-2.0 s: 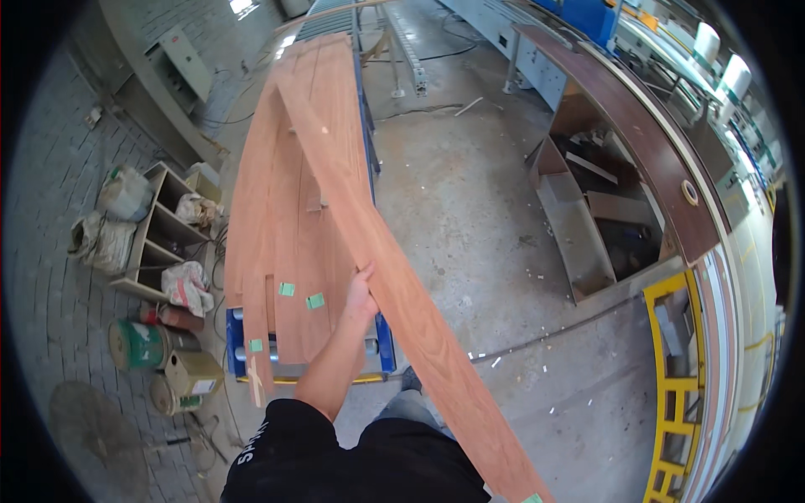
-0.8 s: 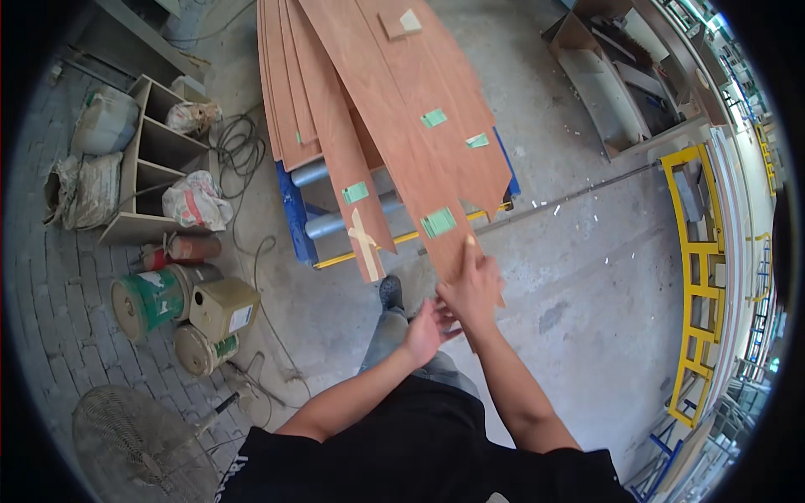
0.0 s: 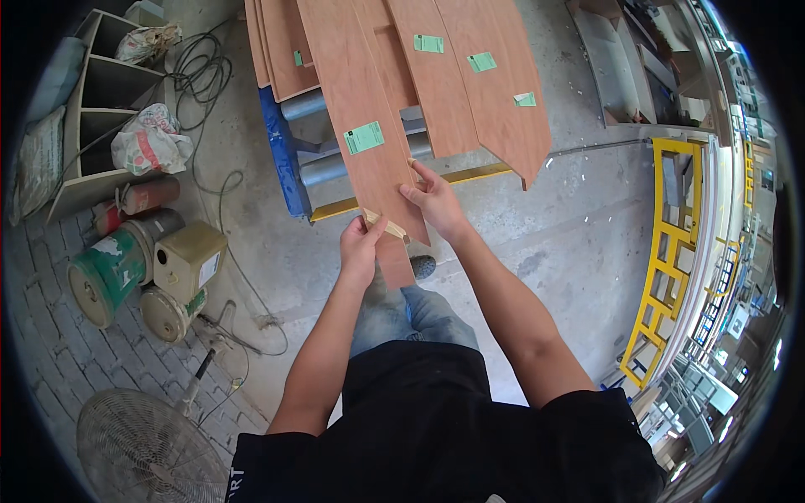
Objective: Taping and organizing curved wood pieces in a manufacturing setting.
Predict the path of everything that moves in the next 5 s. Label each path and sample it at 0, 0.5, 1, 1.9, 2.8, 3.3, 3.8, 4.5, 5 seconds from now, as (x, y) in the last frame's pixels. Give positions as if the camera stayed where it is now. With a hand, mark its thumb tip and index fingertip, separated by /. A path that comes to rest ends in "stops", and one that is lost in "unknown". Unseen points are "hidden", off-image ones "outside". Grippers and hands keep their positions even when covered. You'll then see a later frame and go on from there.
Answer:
long wooden plank with reddish veneer face, pale back and notched end: (356, 111) (358, 110) (350, 85) (352, 50) (405, 36) outside (447, 125) stops
left hand: (381, 218)/(380, 212) (387, 214)/(383, 208) (373, 186)/(372, 189) (391, 199)/(382, 186) (456, 203)/(446, 195) (426, 182)/(420, 177) (474, 161)/(455, 145) (639, 128)/(629, 117) (686, 141)/(679, 132)
right hand: (399, 188)/(409, 163) (404, 187)/(402, 168) (398, 158)/(399, 142) (416, 155)/(423, 141) (472, 162)/(475, 162) (555, 252)/(549, 247) (645, 227)/(640, 225) (717, 101)/(718, 99) (726, 100)/(726, 89)

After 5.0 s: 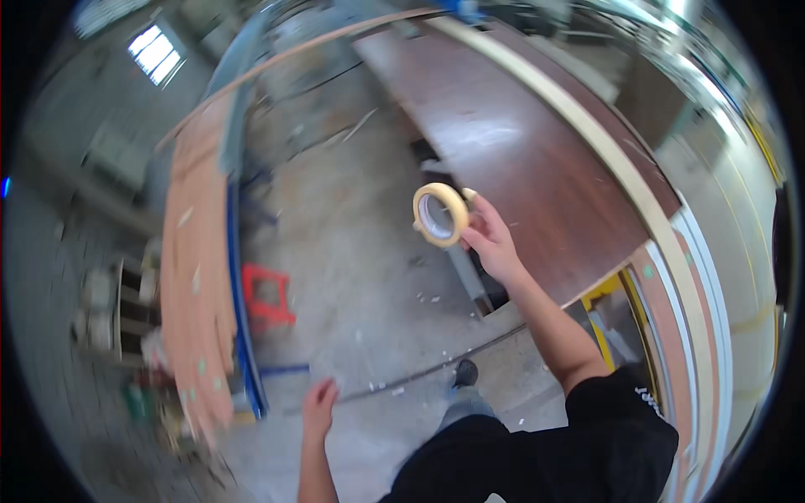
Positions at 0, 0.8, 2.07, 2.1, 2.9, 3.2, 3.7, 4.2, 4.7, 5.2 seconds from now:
long wooden plank with reddish veneer face, pale back and notched end: (184, 296) (184, 296) (184, 296) (184, 296) (184, 296) (184, 296) (204, 393) stops
roll of masking tape: (440, 214) outside (210, 447) (209, 446) (204, 444) (209, 445) (223, 458) (234, 457) stops
left hand: (333, 390)/(329, 380) outside (205, 404)/(203, 403) (204, 403)/(202, 403) (202, 399)/(202, 398) (204, 400)/(201, 392) (202, 398)/(198, 389) (207, 413)/(210, 409) (203, 403)/(214, 405) (201, 400)/(214, 402)
right hand: (468, 230)/(465, 199) outside/(272, 499) (206, 447)/(209, 451) (205, 446)/(209, 450) (201, 443)/(205, 447) (206, 443)/(210, 448) (221, 456)/(224, 463) (231, 455)/(234, 461) (232, 455)/(235, 460) (236, 447)/(239, 451)

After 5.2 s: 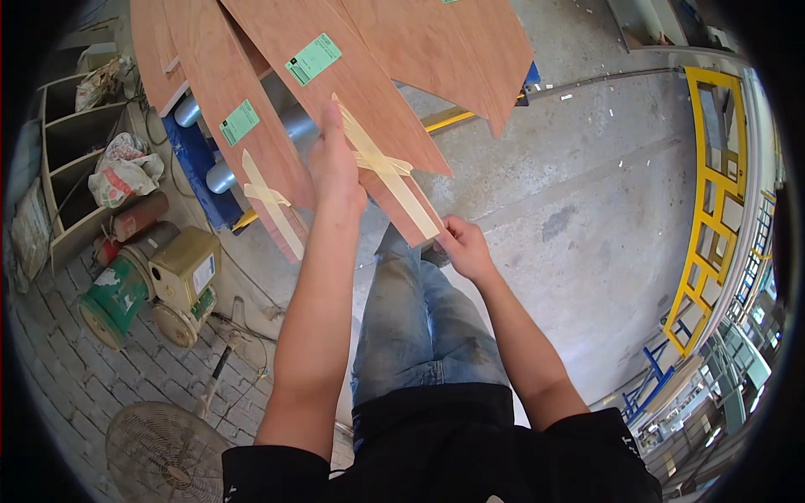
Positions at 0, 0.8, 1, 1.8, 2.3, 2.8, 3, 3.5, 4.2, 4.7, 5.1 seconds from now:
long wooden plank with reddish veneer face, pale back and notched end: (337, 88) (339, 93) (323, 95) (277, 70) (215, 3) outside outside outside outside outside outside
roll of masking tape: (436, 245) (444, 208) (437, 218) hidden hidden hidden hidden (387, 210) (411, 267) (354, 264) (332, 247)
left hand: (331, 106)/(353, 113) (376, 157)/(382, 150) (365, 171)/(369, 163) (368, 179)/(337, 179) (374, 157)/(267, 142) (377, 154)/(284, 136) (267, 54)/(231, 73) outside/(167, 16) (205, 9)/outside (208, 31)/(217, 23) (219, 39)/(219, 33)
right hand: (434, 229)/(435, 238) (435, 224)/(425, 209) (427, 237)/(414, 212) (393, 199)/(382, 200) (393, 212)/(378, 214) (419, 201)/(402, 203) (426, 210)/(412, 200) (374, 260)/(366, 235) (346, 313)/(365, 286) (307, 292)/(318, 272) (309, 277)/(312, 253)

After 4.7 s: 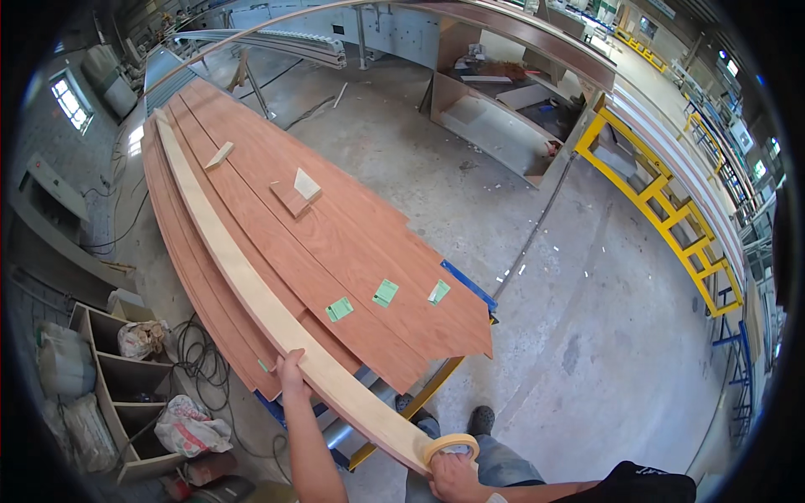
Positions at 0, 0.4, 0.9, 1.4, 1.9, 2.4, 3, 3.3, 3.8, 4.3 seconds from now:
long wooden plank with reddish veneer face, pale back and notched end: (249, 287) (268, 309) (295, 347) (356, 403) (356, 403) (356, 403) (356, 403) (378, 419) (386, 425) (380, 438)
roll of masking tape: (450, 450) (431, 451) (425, 450) (425, 446) (427, 452) (424, 453) (427, 458) (415, 440) (376, 411) (357, 408)
left hand: (299, 348)/(297, 339) (299, 349)/(293, 343) (325, 389)/(310, 384) (419, 448)/(412, 438) (415, 447)/(413, 439) (416, 450)/(414, 442) (436, 467)/(426, 466) (450, 451)/(445, 444) (451, 451)/(444, 444) (440, 470)/(429, 470)
right hand: (431, 475)/(432, 463) (424, 472)/(422, 458) (422, 473)/(420, 461) (426, 467)/(421, 454) (430, 455)/(425, 451) (427, 445)/(413, 430) (430, 461)/(405, 426) (417, 440)/(399, 408) (378, 412)/(357, 381) (361, 418)/(343, 400)

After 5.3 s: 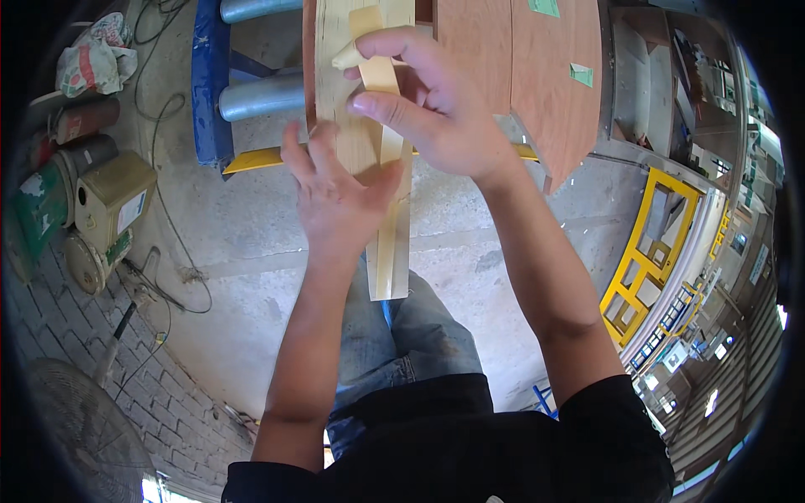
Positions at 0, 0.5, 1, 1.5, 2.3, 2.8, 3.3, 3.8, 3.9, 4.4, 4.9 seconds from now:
long wooden plank with reddish veneer face, pale back and notched end: (352, 126) (367, 74) (370, 62) (365, 53) (361, 94) (365, 99) (366, 96) (362, 93) (358, 95) (337, 111) (348, 117)
roll of masking tape: (375, 69) (337, 174) (543, 103) (564, 54) (558, 60) stops
left hand: (394, 168)/(333, 115) (386, 166)/(318, 103) (378, 152)/(307, 84) (382, 83)/(299, 36) (373, 145)/(300, 95) (369, 197)/(299, 137) (370, 193)/(305, 137) (349, 245)/(309, 216) (349, 253)/(318, 229) (353, 250)/(333, 211) (360, 252)/(341, 212)
right hand: (356, 107)/(348, 57) (337, 248)/(327, 255) (506, 160)/(519, 137) (534, 68)/(537, 34) (376, 211)/(428, 149) (379, 206)/(415, 159) (377, 204)/(422, 167) (385, 205)/(417, 163) (386, 205)/(416, 162) (368, 222)/(392, 155) (380, 218)/(408, 149)

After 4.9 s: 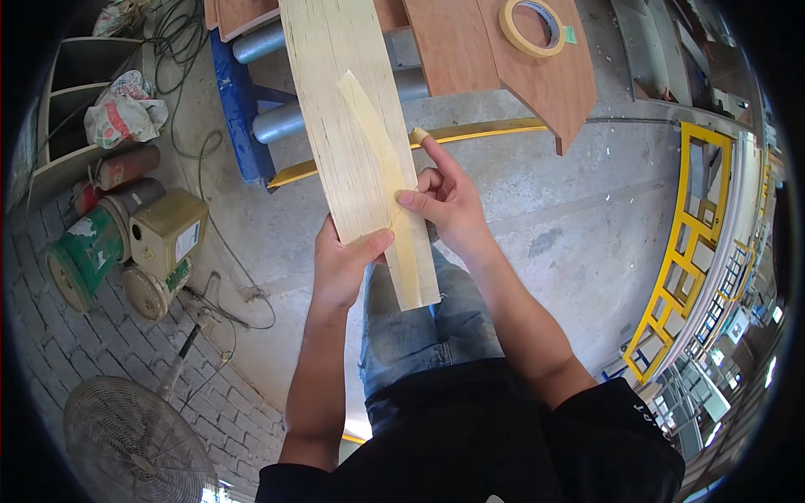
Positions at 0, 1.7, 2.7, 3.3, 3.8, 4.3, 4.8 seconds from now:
long wooden plank with reddish veneer face, pale back and notched end: (352, 119) (349, 48) hidden hidden hidden hidden hidden
left hand: (388, 232)/(370, 201) (353, 180)/(342, 178) (444, 180)/(437, 150) (700, 216)/(696, 213) (736, 152)/(732, 145) unknown
right hand: (400, 199)/(417, 138) (417, 163)/(429, 131) (490, 221)/(479, 200) (704, 251)/(702, 231) (753, 170)/(755, 157) unknown

